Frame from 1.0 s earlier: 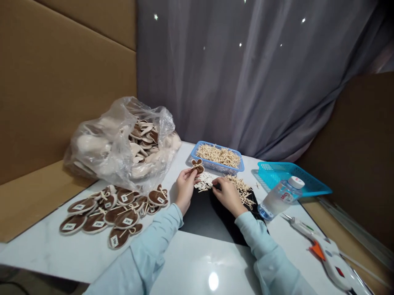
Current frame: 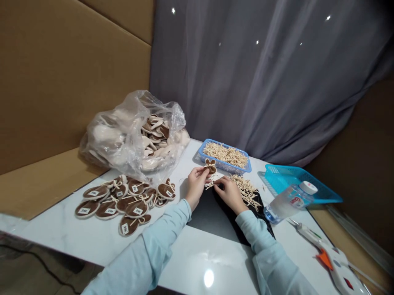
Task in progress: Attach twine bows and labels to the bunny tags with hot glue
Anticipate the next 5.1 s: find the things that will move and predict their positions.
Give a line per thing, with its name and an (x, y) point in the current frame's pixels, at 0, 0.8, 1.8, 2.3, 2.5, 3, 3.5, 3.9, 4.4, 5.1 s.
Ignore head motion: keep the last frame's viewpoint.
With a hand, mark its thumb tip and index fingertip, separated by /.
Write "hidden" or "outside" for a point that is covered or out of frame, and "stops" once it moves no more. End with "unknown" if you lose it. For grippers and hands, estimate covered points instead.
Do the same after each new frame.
brown bunny tag with twine bow: (211, 168) (216, 172) (228, 182) stops
left hand: (210, 169)/(206, 169) (216, 173)/(213, 171) (228, 184)/(224, 180) (228, 184)/(225, 180) (228, 183)/(224, 180) (228, 183)/(224, 179) (230, 185)/(226, 182) stops
right hand: (215, 185)/(213, 186) (228, 187)/(228, 191) (231, 188)/(233, 190) (231, 188)/(233, 190) (231, 188)/(232, 190) (234, 184)/(236, 184) (230, 188)/(236, 184) (231, 186)/(235, 183) (230, 187)/(235, 184) (236, 182)/(236, 183)

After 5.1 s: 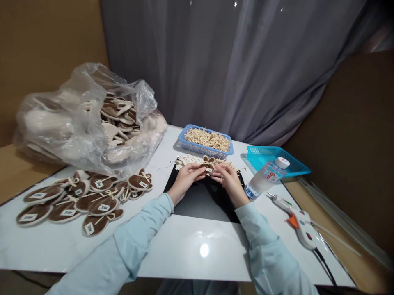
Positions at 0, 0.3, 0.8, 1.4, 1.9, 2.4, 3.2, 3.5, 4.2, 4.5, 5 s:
small white label: (209, 170) (209, 171) (208, 171) (209, 171) (210, 171) (208, 171) hidden hidden (208, 174) (208, 172) (200, 173)
right hand: (215, 165)/(217, 167) (211, 171)/(216, 169) (214, 168)/(216, 169) (212, 171)/(216, 169) (214, 170)/(215, 170) (212, 174)/(209, 171) (210, 174)/(206, 174) (210, 175)/(206, 175) (214, 170)/(214, 163) (211, 168)/(209, 168) (211, 170)/(209, 169)

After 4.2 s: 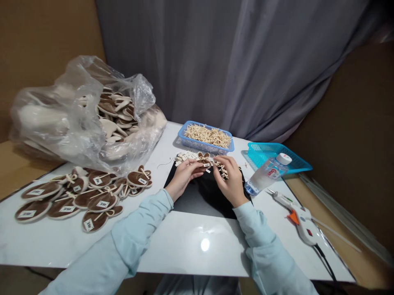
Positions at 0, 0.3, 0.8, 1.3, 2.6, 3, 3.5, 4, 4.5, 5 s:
brown bunny tag with twine bow: (205, 162) (206, 161) (205, 161) (188, 165) (98, 192) stops
small white label: (208, 170) (208, 169) (201, 170) (191, 171) (97, 194) stops
plain brown bunny tag: hidden hidden hidden hidden hidden hidden (182, 146) (213, 166) (209, 169) (209, 184)
left hand: (203, 164)/(200, 163) (207, 165)/(201, 161) (207, 168)/(202, 163) (186, 170)/(178, 166) (126, 143)/(124, 137) (118, 124)/(115, 117) (172, 150)/(177, 147) (210, 170)/(208, 163) (210, 171)/(206, 164) (206, 180)/(210, 178)
right hand: (214, 167)/(213, 159) (211, 165)/(208, 165) (210, 167)/(209, 166) (227, 161)/(220, 164) (210, 169)/(209, 168) (210, 169)/(209, 168) (215, 165)/(206, 168) (220, 163)/(214, 161) (217, 163)/(209, 166) (217, 165)/(214, 165)

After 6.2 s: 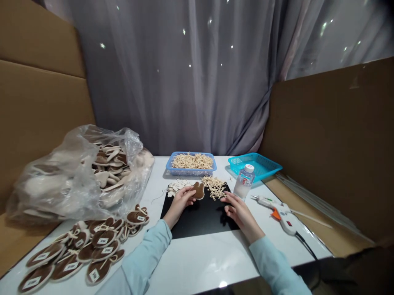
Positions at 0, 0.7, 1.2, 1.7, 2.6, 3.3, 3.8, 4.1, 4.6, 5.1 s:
plain brown bunny tag: (198, 191) (200, 193) (200, 194) (202, 194) (201, 194) (229, 219) (256, 224) (253, 219) (252, 216) (246, 215)
left hand: (197, 192)/(195, 189) (198, 193)/(197, 191) (199, 194)/(197, 191) (200, 194)/(198, 192) (200, 194)/(199, 192) (228, 215)/(227, 212) (257, 220)/(254, 216) (254, 219)/(252, 215) (252, 214)/(250, 210) (249, 213)/(246, 209)
right hand: (227, 195)/(225, 196) (247, 198)/(245, 203) (256, 187)/(253, 189) (257, 192)/(253, 197) (258, 199)/(256, 205) (274, 235)/(270, 235) (271, 234)/(263, 239) (270, 230)/(262, 235) (260, 208)/(260, 215) (243, 197)/(245, 204)

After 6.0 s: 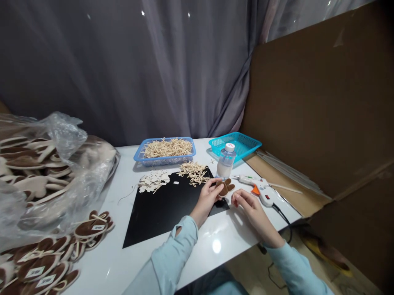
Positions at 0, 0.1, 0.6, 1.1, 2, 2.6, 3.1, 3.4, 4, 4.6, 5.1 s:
plain brown bunny tag: (224, 188) (224, 187) (223, 189) (220, 188) (217, 190) (218, 190) (221, 192) (222, 194) (237, 237) (239, 223) (231, 227)
left hand: (225, 185)/(222, 181) (226, 185)/(224, 182) (232, 196)/(225, 184) (227, 194)/(223, 183) (222, 194)/(222, 186) (221, 194)/(221, 186) (225, 198)/(226, 189) (228, 200)/(226, 191) (241, 246)/(245, 232) (244, 221)/(237, 214) (238, 235)/(236, 226)
right hand: (234, 194)/(234, 204) (234, 192)/(234, 202) (235, 190)/(235, 198) (226, 182)/(230, 191) (225, 183)/(227, 192) (224, 183)/(227, 191) (231, 193)/(230, 196) (234, 194)/(234, 202) (239, 202)/(233, 205) (250, 230)/(252, 209) (238, 240)/(235, 228)

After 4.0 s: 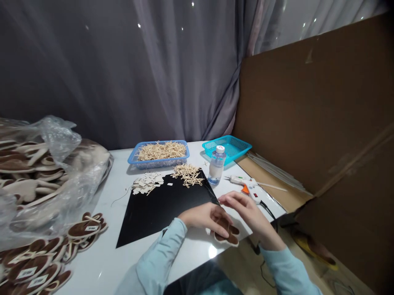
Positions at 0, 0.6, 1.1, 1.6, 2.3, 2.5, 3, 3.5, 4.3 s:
plain brown bunny tag: (227, 232) (228, 218) (221, 223) (219, 226) (219, 225) (219, 222) (218, 223) stops
left hand: (230, 239)/(234, 227) (232, 216)/(227, 211) (227, 229)/(226, 222) (220, 233)/(222, 226) (219, 227)/(219, 229) (219, 227)/(221, 227) (219, 231)/(220, 228) (218, 227)/(219, 229) (213, 230)/(210, 225)
right hand: (228, 199)/(222, 202) (238, 224)/(240, 206) (228, 234)/(225, 224) (225, 236)/(222, 231) (224, 232)/(222, 230) (225, 232)/(225, 229) (222, 231)/(223, 227) (224, 229)/(222, 232) (222, 231)/(224, 235)

